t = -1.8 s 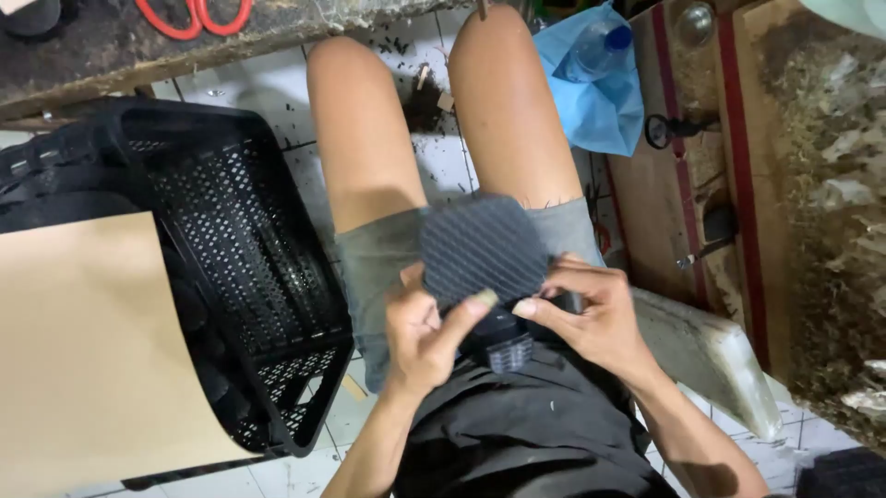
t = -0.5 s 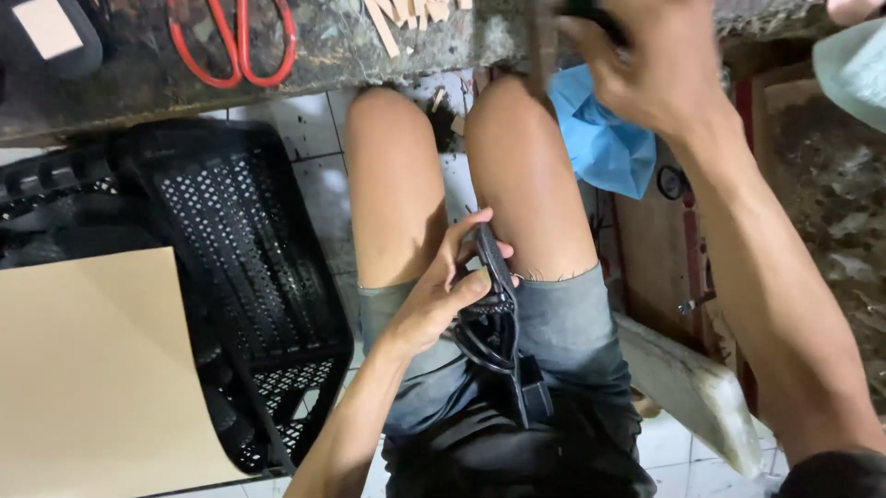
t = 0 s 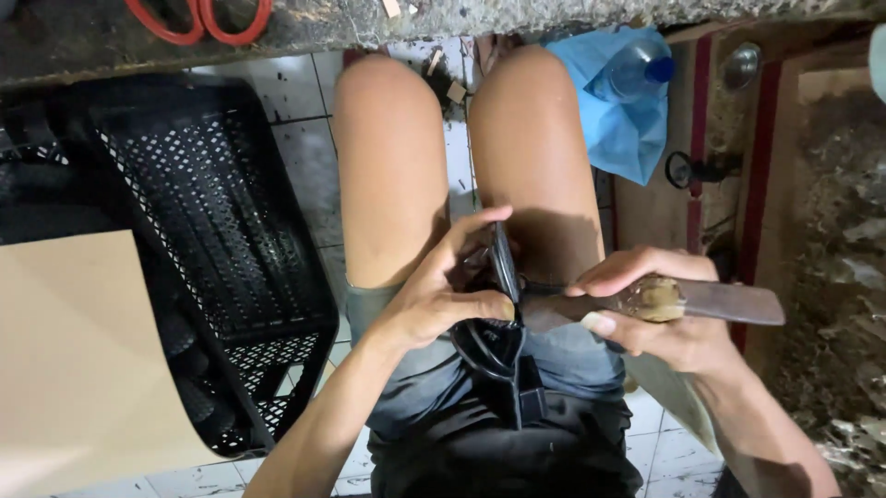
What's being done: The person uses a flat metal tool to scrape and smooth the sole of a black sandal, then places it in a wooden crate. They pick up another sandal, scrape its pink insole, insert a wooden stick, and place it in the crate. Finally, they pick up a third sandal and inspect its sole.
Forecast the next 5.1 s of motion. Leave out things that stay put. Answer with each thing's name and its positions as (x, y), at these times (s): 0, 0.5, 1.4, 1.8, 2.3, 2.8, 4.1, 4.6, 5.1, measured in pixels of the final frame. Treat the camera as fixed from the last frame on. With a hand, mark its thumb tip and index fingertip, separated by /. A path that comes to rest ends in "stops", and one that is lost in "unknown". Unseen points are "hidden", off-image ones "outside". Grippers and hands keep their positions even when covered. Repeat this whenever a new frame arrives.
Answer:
black strappy heeled sandal: (507, 329) (511, 324) (515, 323) (511, 327) (517, 323) (525, 326) (552, 490) outside outside
cobbler's hammer with flat metal head and black handle: (656, 300) (671, 303) (671, 347) (655, 341) (657, 331) (669, 329) outside outside outside
left hand: (511, 312)/(507, 213) (499, 345)/(498, 211) (521, 348)/(499, 215) (523, 342)/(501, 215) (518, 322)/(497, 213) (531, 310)/(499, 208) outside/(562, 425) outside/(573, 481) outside/(583, 481)
right hand: (592, 325)/(597, 292) (603, 325)/(601, 289) (613, 354)/(620, 325) (584, 349)/(589, 319) (598, 344)/(606, 314) (606, 341)/(610, 303) outside outside outside

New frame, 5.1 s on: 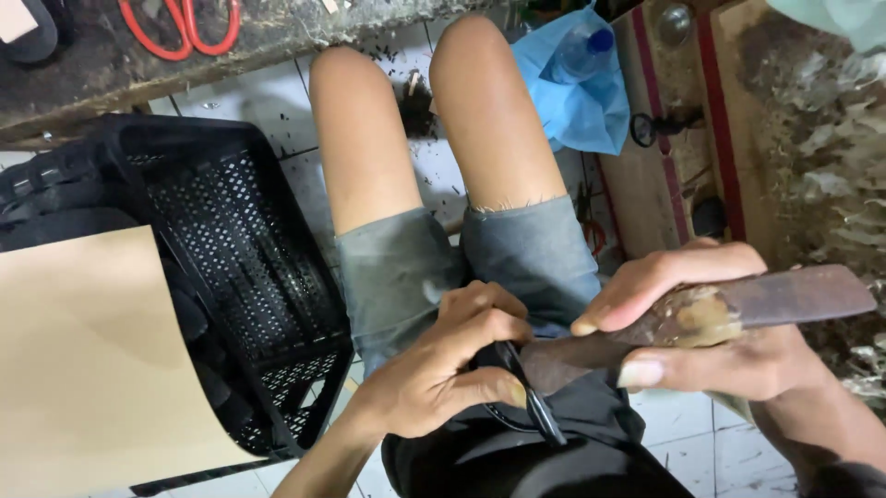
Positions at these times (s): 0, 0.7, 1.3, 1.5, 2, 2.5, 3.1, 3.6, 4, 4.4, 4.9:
black strappy heeled sandal: (518, 385) (510, 277) (473, 263) (466, 262) (457, 265) (454, 270) (456, 268) (452, 266) (456, 271) (460, 266) (463, 257)
cobbler's hammer with flat metal head and black handle: (695, 318) (630, 359) (645, 413) (651, 407) (604, 307) (614, 318) (599, 303) (586, 282) (554, 234) (595, 272) (548, 359)
left hand: (522, 387)/(526, 350) (556, 332)/(553, 282) (528, 357)/(509, 306) (520, 366)/(499, 303) (502, 352)/(481, 286) (494, 346)/(485, 282) (498, 334)/(486, 282) (483, 322)/(485, 278) (491, 328)/(487, 283) (503, 324)/(486, 278) (491, 320)/(424, 211)
right hand: (611, 373)/(593, 323) (558, 368)/(588, 313) (580, 404)/(591, 369) (590, 404)/(598, 379) (563, 328)/(559, 311) (567, 342)/(560, 313) (542, 326)/(543, 299) (545, 302)/(539, 278) (524, 280)/(515, 263) (549, 310)/(539, 266) (498, 368)/(519, 325)

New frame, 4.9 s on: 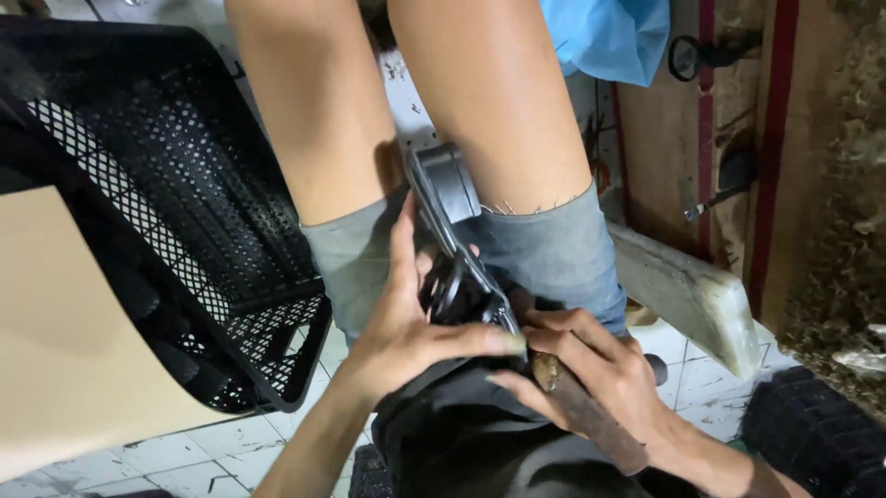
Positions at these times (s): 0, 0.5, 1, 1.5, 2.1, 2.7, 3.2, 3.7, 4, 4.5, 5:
black strappy heeled sandal: (462, 252) (457, 247) (454, 243) (457, 240) (459, 241) (456, 237) (450, 220) (448, 226) (459, 226) (446, 217) (450, 216)
cobbler's hammer with flat metal head and black handle: (561, 380) (629, 283) (613, 266) (587, 232) (615, 252) (601, 249) (586, 208) (575, 220) (604, 214) (672, 276) (586, 134)
left hand: (497, 340)/(413, 185) (473, 313)/(418, 178) (476, 313)/(423, 183) (474, 309)/(435, 182) (475, 332)/(427, 176) (455, 281)/(419, 141) (442, 277)/(418, 132) (442, 257)/(419, 140) (448, 261)/(418, 134) (406, 187)/(413, 130) (421, 164)/(431, 127)
right hand: (500, 386)/(528, 337) (573, 301)/(571, 270) (547, 294)/(544, 262) (537, 274)/(533, 252) (551, 280)/(547, 251) (538, 277)/(538, 245) (523, 259)/(515, 220) (516, 254)/(514, 221) (540, 252)/(542, 215) (561, 270)/(569, 224) (493, 151)/(505, 125)

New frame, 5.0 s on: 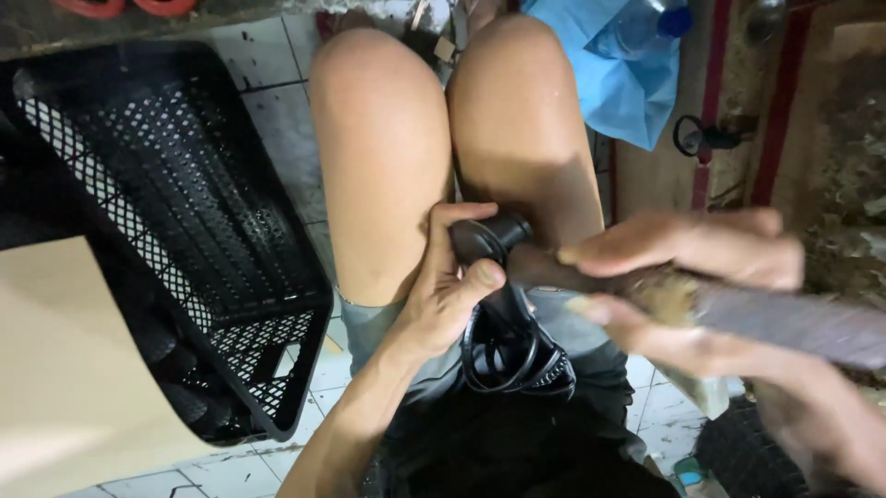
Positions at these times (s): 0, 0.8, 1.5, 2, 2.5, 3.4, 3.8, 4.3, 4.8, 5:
black strappy heeled sandal: (505, 311) outside outside outside outside outside outside (517, 354) (508, 324) (515, 348)
cobbler's hammer with flat metal head and black handle: (671, 300) outside outside outside (823, 473) outside outside (656, 387) (621, 362) (670, 388)
left hand: (488, 269)/(484, 217) outside/(525, 460) outside outside/(554, 472) outside outside outside/(554, 478) (453, 207)/(510, 240) (466, 173)/(504, 203) (529, 356)/(497, 216)
right hand: (578, 293)/(591, 271) outside/(616, 468) outside/(725, 479) unknown

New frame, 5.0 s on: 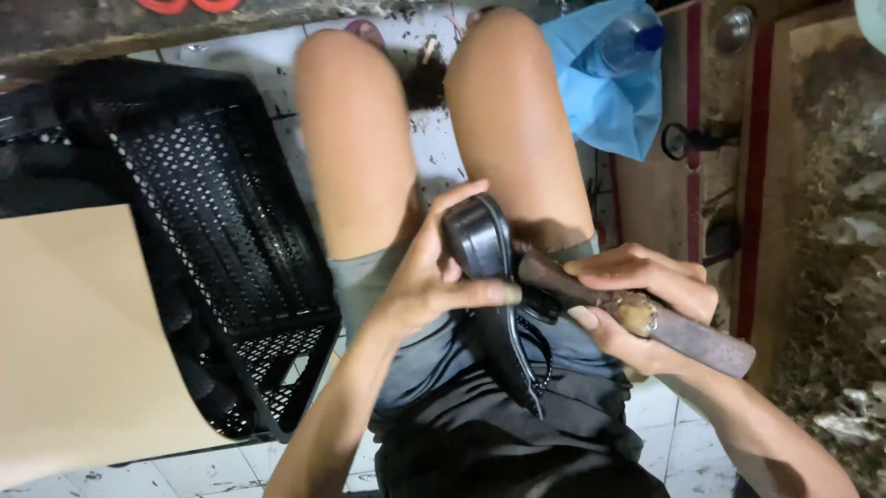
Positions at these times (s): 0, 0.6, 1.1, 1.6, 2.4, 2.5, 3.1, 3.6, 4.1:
black strappy heeled sandal: (498, 297) (494, 289) (490, 284) (494, 285) (488, 277) (485, 281) (396, 400) (422, 271) (493, 246)
cobbler's hammer with flat metal head and black handle: (634, 314) (604, 330) (611, 333) (619, 327) (605, 340) (595, 345) (605, 335) (577, 349) (662, 289)
left hand: (509, 301)/(482, 181) (503, 280)/(483, 176) (494, 287)/(488, 189) (498, 288)/(487, 185) (495, 285)/(486, 185) (491, 281)/(479, 183) (471, 300)/(501, 273) (466, 309)/(445, 243) (501, 299)/(510, 257)
right hand: (574, 307)/(576, 276) (551, 302)/(553, 288) (550, 303)/(559, 294) (562, 306)/(563, 283) (562, 309)/(555, 286) (555, 311)/(555, 291) (538, 351)/(536, 293) (515, 349)/(552, 295) (606, 303)/(595, 275)

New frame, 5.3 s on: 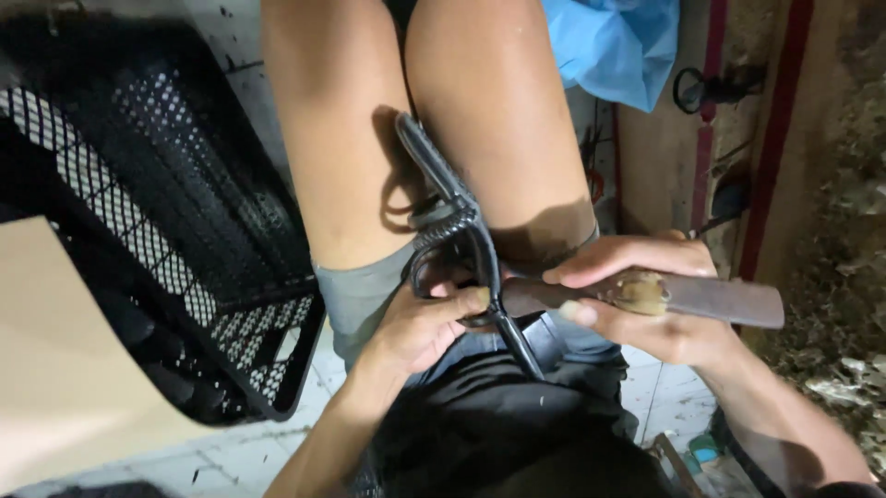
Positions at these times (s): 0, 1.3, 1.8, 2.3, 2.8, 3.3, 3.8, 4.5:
black strappy heeled sandal: (468, 246) (389, 253) (531, 217) (556, 265) (549, 244) (529, 243) (576, 197) (594, 190)
cobbler's hammer with flat metal head and black handle: (642, 293) outside stops
left hand: (487, 301)/(498, 276) (365, 333)/(398, 260) (510, 302)/(482, 284) (494, 279)/(487, 245) (521, 226)/(505, 203) (507, 221)/(509, 216) (585, 336)/(554, 295) (587, 264)/(567, 266)

